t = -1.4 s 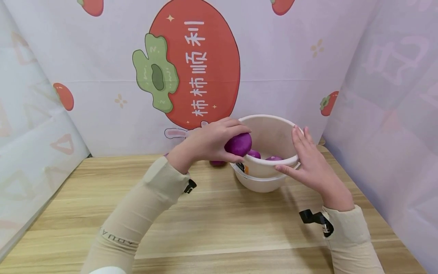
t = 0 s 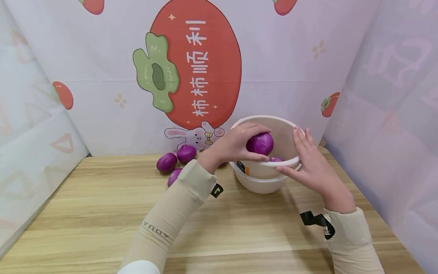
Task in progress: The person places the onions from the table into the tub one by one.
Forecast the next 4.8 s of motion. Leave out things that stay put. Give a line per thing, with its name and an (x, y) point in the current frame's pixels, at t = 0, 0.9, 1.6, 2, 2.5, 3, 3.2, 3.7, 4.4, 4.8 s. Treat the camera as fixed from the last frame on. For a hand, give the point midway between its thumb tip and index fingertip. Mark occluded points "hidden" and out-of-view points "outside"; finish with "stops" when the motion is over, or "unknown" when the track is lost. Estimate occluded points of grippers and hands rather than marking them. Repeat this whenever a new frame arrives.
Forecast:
purple onion: (260, 144) (258, 154) stops
left hand: (271, 146) (256, 146) (248, 148) (237, 148) (227, 149) (223, 152) (221, 154) (220, 154) (222, 150) (224, 153)

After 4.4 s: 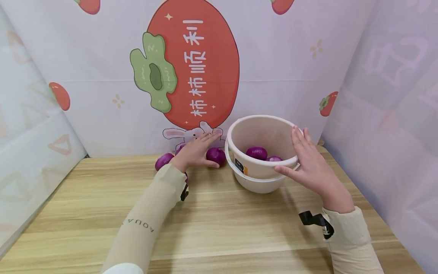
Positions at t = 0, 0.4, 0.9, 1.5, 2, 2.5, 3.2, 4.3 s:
purple onion: (216, 157) (216, 157) (216, 157) (217, 156) (217, 158) (215, 160) (211, 158) (207, 157)
left hand: (220, 150) (222, 154) (223, 153) (222, 156) (221, 158) (219, 160) (216, 158) (213, 157)

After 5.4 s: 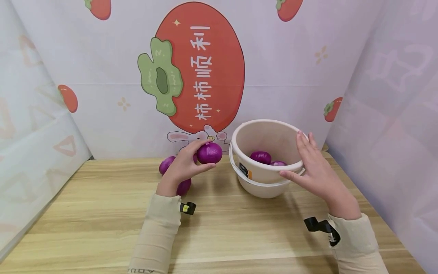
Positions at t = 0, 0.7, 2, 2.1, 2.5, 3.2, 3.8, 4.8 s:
purple onion: (209, 154) (208, 151) (211, 150) (213, 151) (218, 149) (231, 147) (246, 146) (260, 148)
left hand: (213, 154) (213, 152) (216, 153) (218, 153) (223, 151) (236, 149) (251, 147) (266, 149)

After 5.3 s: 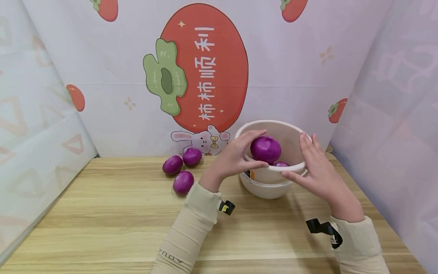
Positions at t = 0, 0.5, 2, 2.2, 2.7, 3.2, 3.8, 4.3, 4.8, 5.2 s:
purple onion: (266, 150) (268, 159) stops
left hand: (268, 150) (267, 152) (247, 167) (241, 167) (230, 168) (217, 166) (205, 170) (197, 173) (195, 176) (195, 179)

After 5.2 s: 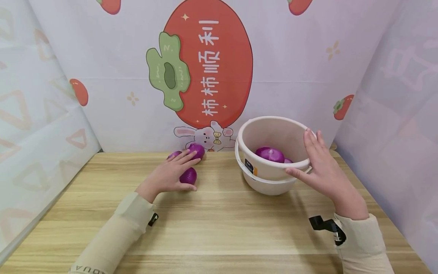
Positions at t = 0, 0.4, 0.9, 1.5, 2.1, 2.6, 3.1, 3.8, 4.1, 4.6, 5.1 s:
purple onion: (188, 177) (188, 177) (188, 177) (188, 178) (185, 178) (183, 179) (182, 179) (179, 178) (176, 176) (176, 171) (179, 165)
left hand: (198, 175) (197, 177) (196, 178) (195, 179) (194, 180) (192, 180) (190, 180) (187, 180) (185, 179) (184, 174) (186, 169)

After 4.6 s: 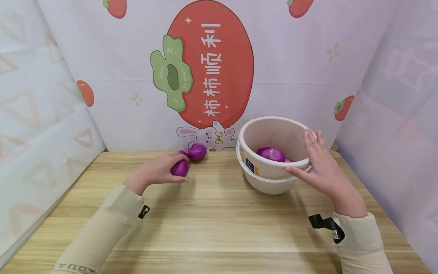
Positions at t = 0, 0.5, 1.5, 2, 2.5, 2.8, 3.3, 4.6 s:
purple onion: (179, 168) (181, 163) (187, 159) (194, 155) (201, 153) (206, 149) (213, 145) (236, 139)
left hand: (187, 172) (188, 168) (196, 162) (203, 158) (212, 154) (216, 150) (224, 146) (247, 140)

